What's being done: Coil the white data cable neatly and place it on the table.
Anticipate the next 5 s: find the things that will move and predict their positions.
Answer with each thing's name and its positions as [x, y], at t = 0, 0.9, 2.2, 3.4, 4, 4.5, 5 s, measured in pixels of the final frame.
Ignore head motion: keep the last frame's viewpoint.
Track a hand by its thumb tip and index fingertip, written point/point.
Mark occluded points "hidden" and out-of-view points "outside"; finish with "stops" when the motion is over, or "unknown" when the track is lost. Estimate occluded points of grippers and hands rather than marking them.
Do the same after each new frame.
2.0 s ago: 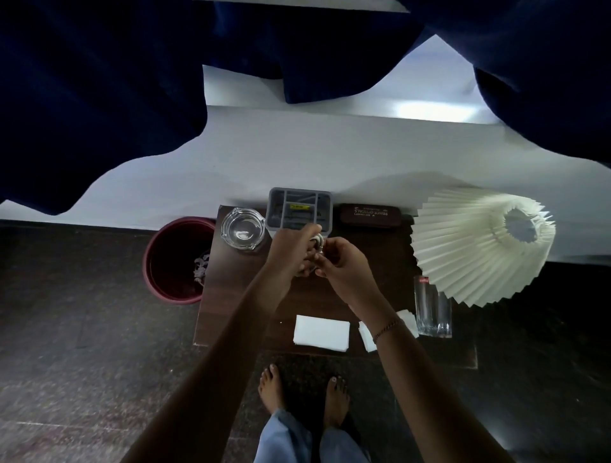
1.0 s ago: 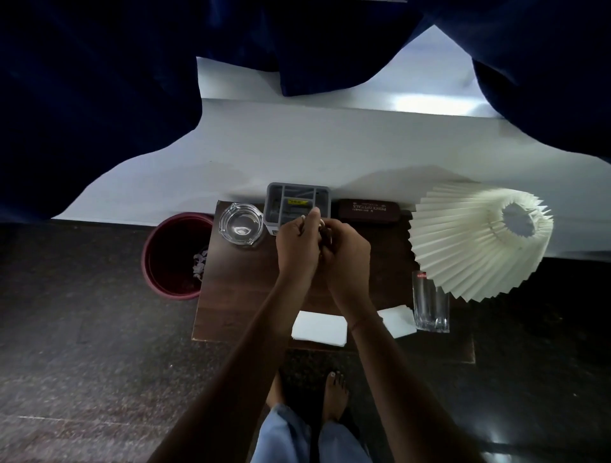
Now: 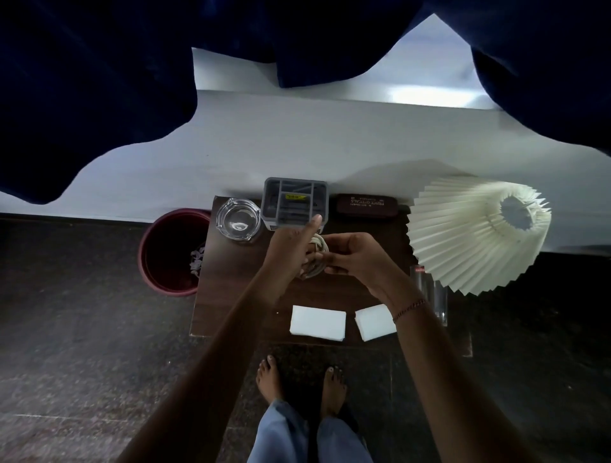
white data cable: [316, 255] [329, 250] [351, 231] [342, 254] [338, 268] [332, 279] [325, 289]
left hand: [319, 215]/[309, 251] [317, 251]/[321, 240] [345, 237]/[349, 236] [329, 238]/[336, 245] [332, 245]/[343, 252] [328, 252]/[337, 261] [332, 261]/[335, 277]
right hand: [314, 256]/[310, 242] [335, 252]/[337, 245] [357, 229]/[365, 225] [344, 250]/[349, 245] [339, 262]/[345, 252] [330, 265]/[337, 261] [343, 274]/[342, 269]

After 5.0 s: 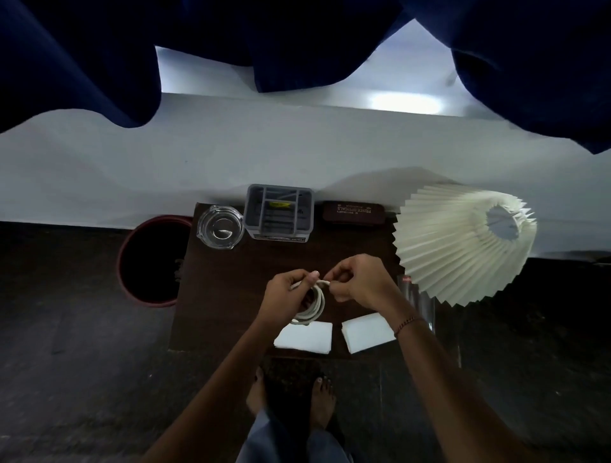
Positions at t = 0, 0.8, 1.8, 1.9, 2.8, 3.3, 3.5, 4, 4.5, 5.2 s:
white data cable: [309, 302] [312, 301] [320, 285] [319, 284] [315, 287] [327, 275] [327, 272] [328, 259] [327, 258] [328, 275]
left hand: [316, 272]/[319, 289] [314, 265]/[322, 279] [329, 265]/[323, 274] [328, 263]/[323, 272] [321, 260]/[321, 271] [306, 264]/[312, 263] [310, 261]/[315, 263] [309, 250]/[311, 246] [309, 238]/[312, 240] [323, 265]/[322, 258]
right hand: [328, 286]/[327, 280] [325, 298]/[320, 295] [319, 285]/[322, 285] [319, 285]/[320, 283] [321, 276]/[323, 263] [334, 277]/[337, 269] [333, 273]/[337, 268] [335, 261]/[340, 259] [335, 260]/[338, 253] [336, 274]/[337, 265]

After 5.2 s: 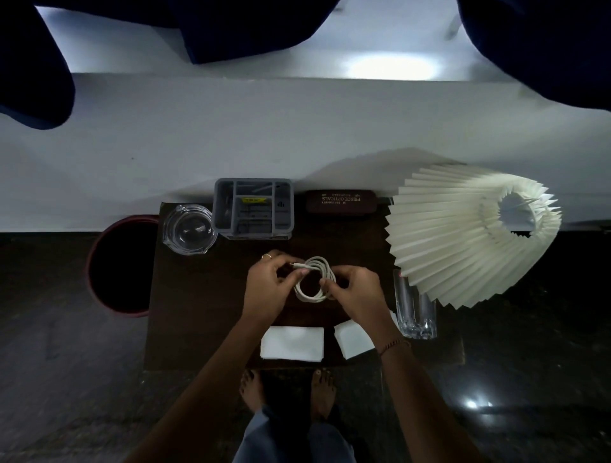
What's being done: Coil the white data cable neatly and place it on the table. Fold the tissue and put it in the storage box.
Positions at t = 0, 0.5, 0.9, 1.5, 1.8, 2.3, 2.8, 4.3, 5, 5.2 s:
white data cable: [314, 280] [312, 292] [307, 297] [323, 260] [323, 245] [323, 235] stops
white folded tissue: [292, 344] [292, 344] [292, 344] [292, 344] [292, 344] [292, 344] [292, 344] [291, 192] [286, 210] [286, 210]
white folded tissue: [358, 337] [358, 337] [358, 337] [358, 337] [358, 337] [358, 337] [358, 337] [358, 337] [372, 331] [368, 329]
left hand: [307, 270]/[306, 261] [304, 273]/[306, 258] [296, 270]/[300, 272] [297, 266]/[296, 261] [308, 256]/[312, 250] [317, 248]/[313, 238] [293, 294]/[297, 283] [291, 215]/[283, 188] [299, 294]/[301, 274] [306, 309]/[312, 293]
right hand: [322, 278]/[324, 267] [320, 287]/[320, 277] [317, 292]/[316, 281] [332, 260]/[333, 253] [330, 242]/[333, 235] [331, 232]/[337, 221] [318, 294]/[319, 280] [285, 187]/[283, 195] [338, 330]/[349, 319] [340, 331]/[349, 314]

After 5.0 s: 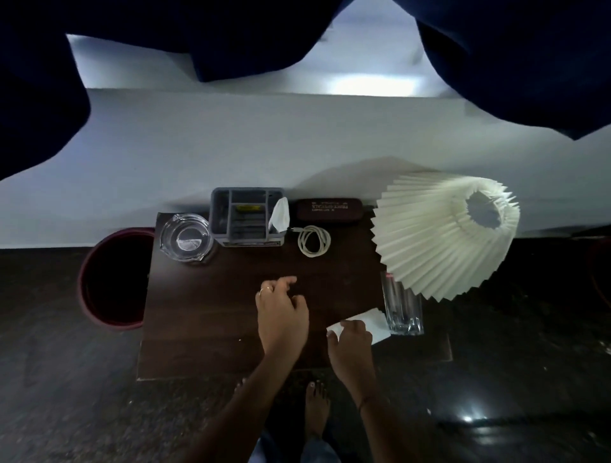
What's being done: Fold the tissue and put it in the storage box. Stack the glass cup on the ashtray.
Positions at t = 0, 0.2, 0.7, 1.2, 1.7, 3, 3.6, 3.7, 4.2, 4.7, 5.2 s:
white folded tissue: [363, 327] [359, 327] [321, 317] [295, 296] [236, 204] [218, 197] stops
clear glass cup: [403, 305] [403, 305] [403, 305] [403, 305] [403, 305] [403, 305] [371, 318] [343, 325] [184, 272] [166, 218] [169, 224]
left hand: [293, 293]/[294, 275] [300, 309]/[305, 293] [308, 325]/[306, 305] [296, 319]/[286, 280] [242, 233]/[222, 196] [379, 321]/[372, 308] [325, 286]/[352, 313] [306, 282]/[324, 323] [158, 264]/[148, 287] [149, 217]/[148, 232] [154, 224]/[149, 240]
right hand: [330, 329]/[340, 320] [333, 330]/[341, 314] [325, 325]/[345, 294] [286, 290]/[292, 284] [227, 219]/[221, 216] [438, 316]/[441, 309] [377, 334]/[370, 310] [353, 343]/[341, 311] [196, 290]/[189, 259] [166, 211]/[181, 211] [179, 221]/[184, 225]

